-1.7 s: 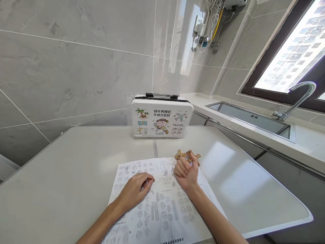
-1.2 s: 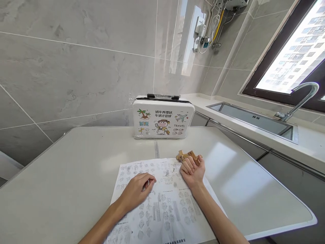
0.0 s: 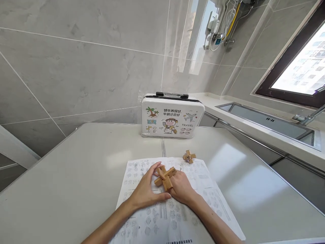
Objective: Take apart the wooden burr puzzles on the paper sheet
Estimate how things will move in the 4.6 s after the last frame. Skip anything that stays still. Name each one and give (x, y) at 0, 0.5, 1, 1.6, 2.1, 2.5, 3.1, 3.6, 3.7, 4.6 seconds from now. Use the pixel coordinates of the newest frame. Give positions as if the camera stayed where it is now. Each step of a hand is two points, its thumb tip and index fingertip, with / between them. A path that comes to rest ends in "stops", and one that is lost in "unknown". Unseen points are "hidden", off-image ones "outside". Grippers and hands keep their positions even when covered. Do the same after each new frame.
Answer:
brown wooden cross puzzle: (165, 178) (164, 176) (159, 171) (161, 177) (158, 169) (160, 173) (158, 171) (160, 176) stops
left hand: (169, 197)/(161, 163) (168, 189)/(163, 166) (164, 182)/(159, 161) (168, 191)/(162, 165) (162, 179)/(161, 168) (165, 186)/(161, 163) (161, 177)/(162, 165) (158, 173)/(164, 177) (159, 173)/(164, 172) (164, 190)/(161, 160)
right hand: (168, 183)/(164, 185) (167, 183)/(165, 183) (165, 175)/(163, 172) (168, 171)/(167, 172) (168, 171)/(165, 178) (167, 173)/(170, 178) (169, 170)/(165, 174) (167, 173)/(172, 181) (166, 175)/(171, 183) (165, 180)/(169, 187)

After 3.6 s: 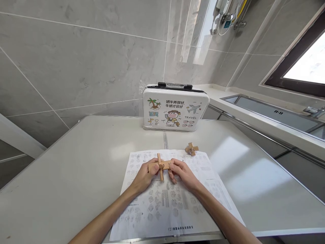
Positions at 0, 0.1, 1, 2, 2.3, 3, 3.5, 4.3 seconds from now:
brown wooden cross puzzle: (161, 167) (162, 166) (162, 165) (162, 163) (160, 163) (162, 161) (166, 157) (161, 162)
notched brown wooden slat: hidden hidden hidden hidden hidden (149, 156) (143, 157) (135, 154)
left hand: (159, 163)/(165, 168) (160, 163)/(165, 163) (165, 180)/(162, 152) (164, 177)/(160, 149) (163, 171)/(157, 151) (153, 156)/(145, 147) (150, 160)/(145, 148) (161, 181)/(156, 148)
right hand: (169, 164)/(173, 172) (167, 166)/(172, 173) (166, 170)/(170, 177) (168, 169)/(163, 171) (168, 168)/(167, 174) (171, 163)/(168, 164) (172, 162)/(169, 163) (168, 167)/(166, 170)

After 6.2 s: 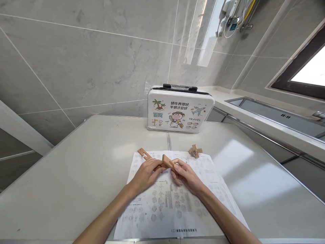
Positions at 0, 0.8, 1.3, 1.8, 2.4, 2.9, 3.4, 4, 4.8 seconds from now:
brown wooden cross puzzle: (168, 163) (176, 169) (177, 161) (176, 161) (175, 163) (174, 163) (172, 161) (173, 165) (155, 164)
notched brown wooden slat: (145, 155) (145, 155) (145, 155) (145, 155) (148, 156) (148, 155) (155, 155) (167, 165) hidden
notched brown wooden slat: (164, 165) (169, 171) (159, 154) (140, 152) (138, 149) hidden hidden hidden hidden
left hand: (164, 167)/(165, 171) (169, 172)/(170, 178) (159, 156)/(158, 162) (142, 149)/(139, 157) (138, 153)/(138, 149) (148, 155)/(144, 144) (158, 166)/(159, 150) (165, 180)/(170, 160) (161, 167)/(160, 156)
right hand: (174, 165)/(171, 169) (175, 166)/(168, 168) (178, 156)/(175, 162) (177, 158)/(174, 164) (175, 159)/(173, 165) (175, 159)/(172, 163) (173, 161)/(174, 168) (173, 163)/(174, 160) (170, 171)/(165, 167)

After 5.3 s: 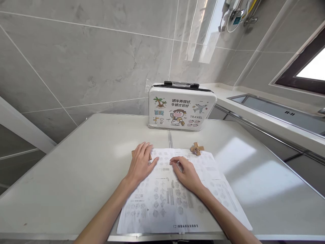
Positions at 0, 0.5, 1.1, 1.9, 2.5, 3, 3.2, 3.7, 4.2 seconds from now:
brown wooden cross puzzle: (150, 156) (146, 150) stops
light wooden burr puzzle: (197, 149) (196, 147) (196, 148) (195, 148) (179, 149) (168, 165) (166, 164) (167, 167) (165, 167)
left hand: (157, 157)/(155, 147) (163, 165)/(167, 162) (163, 165)/(167, 163) (163, 165)/(166, 164) (164, 166)/(167, 163) (170, 175)/(169, 156) (171, 177)/(168, 158) (172, 182)/(170, 163) (173, 180)/(167, 162)
right hand: (175, 163)/(171, 163) (184, 154)/(192, 147) (188, 153)/(196, 145) (188, 154)/(195, 145) (184, 155)/(183, 153) (177, 167)/(174, 167) (174, 166)/(170, 168) (171, 174)/(171, 181) (169, 172)/(169, 170)

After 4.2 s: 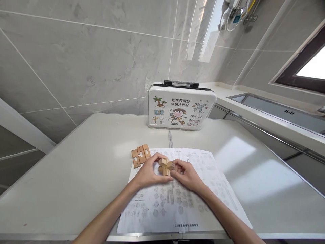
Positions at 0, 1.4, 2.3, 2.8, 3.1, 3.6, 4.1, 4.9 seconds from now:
light wooden burr puzzle: (166, 167) (160, 157) (166, 164) (165, 161) (165, 162) (163, 164) (163, 167) (142, 182)
left hand: (173, 180)/(167, 162) (166, 161)/(158, 150) (173, 176)/(167, 159) (167, 170)/(159, 158) (168, 169)/(160, 159) (169, 174)/(168, 157) (171, 179)/(169, 160) (150, 192)/(149, 171)
right hand: (169, 171)/(169, 170) (173, 161)/(174, 159) (172, 165)/(169, 164) (177, 158)/(177, 160) (174, 161)/(176, 162) (170, 167)/(170, 169) (171, 164)/(170, 168) (173, 163)/(172, 169)

